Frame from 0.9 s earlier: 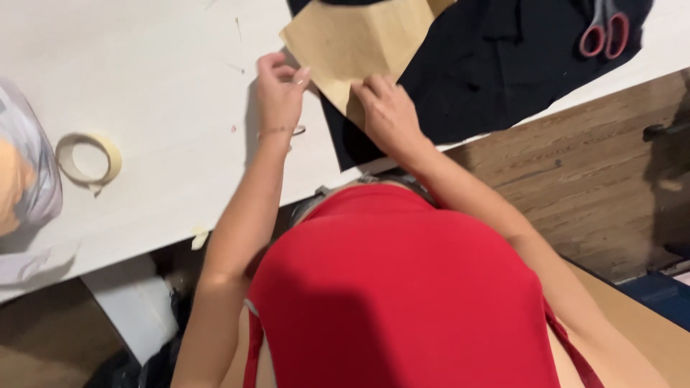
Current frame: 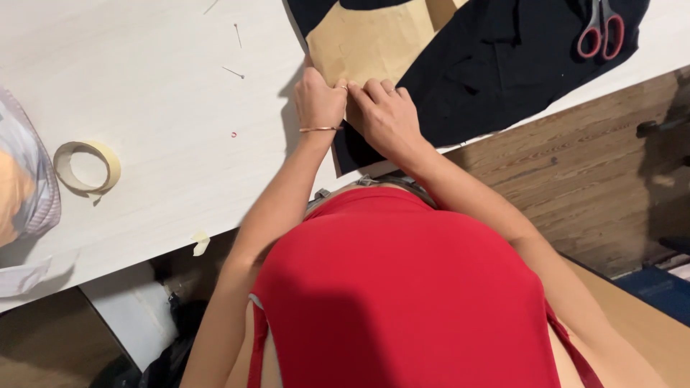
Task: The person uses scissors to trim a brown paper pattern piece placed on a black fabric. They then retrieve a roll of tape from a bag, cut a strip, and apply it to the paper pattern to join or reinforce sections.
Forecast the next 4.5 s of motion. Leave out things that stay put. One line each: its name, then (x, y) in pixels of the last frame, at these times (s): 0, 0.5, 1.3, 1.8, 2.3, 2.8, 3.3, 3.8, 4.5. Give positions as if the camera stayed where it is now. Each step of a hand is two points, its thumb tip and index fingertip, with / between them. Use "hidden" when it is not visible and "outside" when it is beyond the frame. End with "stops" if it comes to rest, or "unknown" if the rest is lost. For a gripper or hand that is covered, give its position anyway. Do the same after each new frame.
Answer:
brown paper pattern piece: (369, 45) (351, 46) (343, 30) (342, 33) (358, 31) (351, 15) (378, 50) (375, 44) (409, 17)
left hand: (340, 82)/(321, 83) (330, 72)/(314, 75) (329, 58)/(304, 52) (329, 61)/(303, 57) (335, 61)/(311, 63) (330, 55)/(318, 48) (360, 110)/(391, 92) (349, 50)/(337, 66) (379, 28)/(372, 52)
right hand: (356, 104)/(352, 85) (416, 110)/(404, 89) (394, 85)/(391, 94) (409, 90)/(400, 96) (390, 66)/(403, 96) (377, 62)/(399, 87) (423, 42)/outside (422, 1)/outside (450, 34)/(471, 21)

